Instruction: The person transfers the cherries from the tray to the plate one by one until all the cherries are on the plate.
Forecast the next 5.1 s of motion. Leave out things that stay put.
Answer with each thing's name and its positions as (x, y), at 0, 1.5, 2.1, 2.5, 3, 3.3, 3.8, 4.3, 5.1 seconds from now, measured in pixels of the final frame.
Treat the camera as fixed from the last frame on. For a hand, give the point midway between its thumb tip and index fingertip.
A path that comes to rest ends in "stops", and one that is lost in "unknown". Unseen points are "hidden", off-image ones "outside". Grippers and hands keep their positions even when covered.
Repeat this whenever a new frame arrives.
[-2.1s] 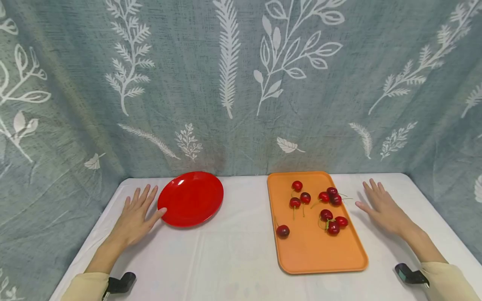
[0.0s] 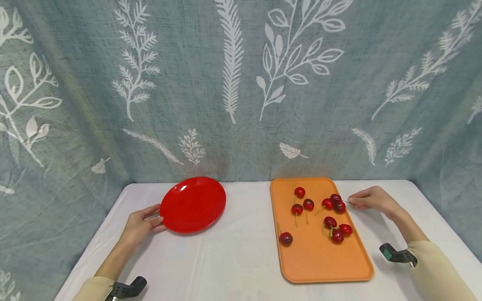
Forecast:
dark red cherry: (336, 198) (336, 198) (337, 194) (336, 188) (324, 184) (312, 181) (281, 181) (253, 182) (224, 177)
red cherry: (340, 207) (343, 212) (343, 217) stops
right hand: (335, 198) (333, 203) (335, 195) (334, 191) (323, 185) (312, 184) (281, 183) (252, 183) (224, 180)

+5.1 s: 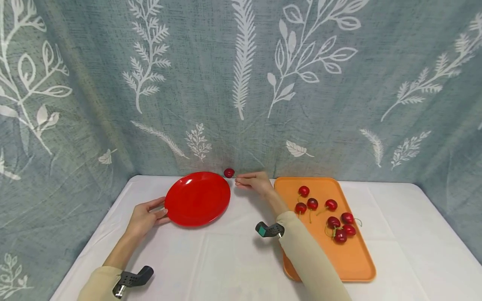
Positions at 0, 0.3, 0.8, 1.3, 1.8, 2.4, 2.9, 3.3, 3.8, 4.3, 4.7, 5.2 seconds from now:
dark red cherry: (229, 173) (218, 174) (200, 180) (195, 184) stops
right hand: (229, 177) (218, 178) (198, 184) (192, 188) (195, 188) (220, 178) (253, 187) (281, 191) (322, 199) (346, 214) (348, 219) (346, 219)

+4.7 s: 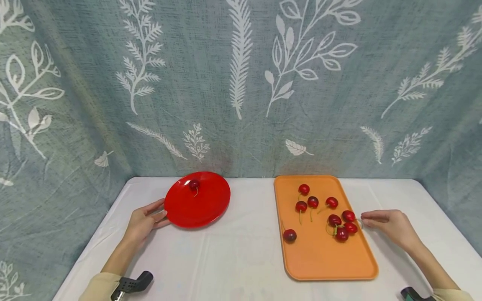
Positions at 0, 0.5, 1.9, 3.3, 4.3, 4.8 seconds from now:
red cherry: (348, 216) (349, 214) (322, 185) (253, 174) (206, 185) (201, 184)
right hand: (348, 217) (346, 218) (319, 192) (250, 180) (202, 188) (196, 189)

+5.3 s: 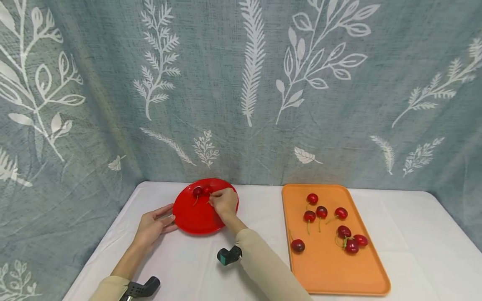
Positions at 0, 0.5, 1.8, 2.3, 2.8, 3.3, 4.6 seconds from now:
red cherry: (341, 213) (341, 213) (341, 213) (341, 213) (341, 212) (341, 210) (336, 187)
right hand: (202, 195) (205, 191) (266, 183) (296, 191) (318, 204) (323, 213) (325, 198)

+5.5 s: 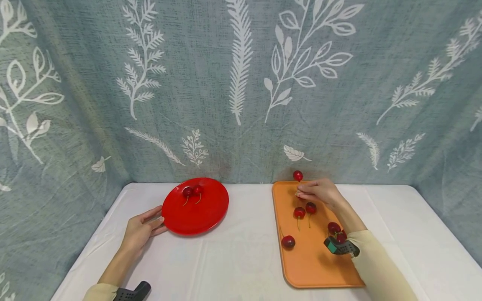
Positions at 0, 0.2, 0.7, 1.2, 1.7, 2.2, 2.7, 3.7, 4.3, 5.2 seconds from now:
red cherry: (297, 176) (291, 171) (265, 174) (242, 182) (222, 184) (209, 187) (206, 187) stops
right hand: (289, 185) (281, 182) (257, 185) (234, 192) (214, 196) (203, 197) (200, 196) (207, 192) (250, 182) (288, 218)

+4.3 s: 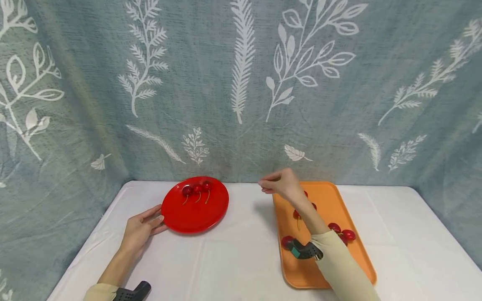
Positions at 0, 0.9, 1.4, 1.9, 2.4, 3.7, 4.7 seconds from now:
red cherry: (297, 214) (297, 214) (297, 212) (287, 198) (274, 185) (220, 187) (212, 189)
right hand: (250, 182) (288, 217) (288, 220) (278, 206) (265, 193) (213, 195) (206, 195)

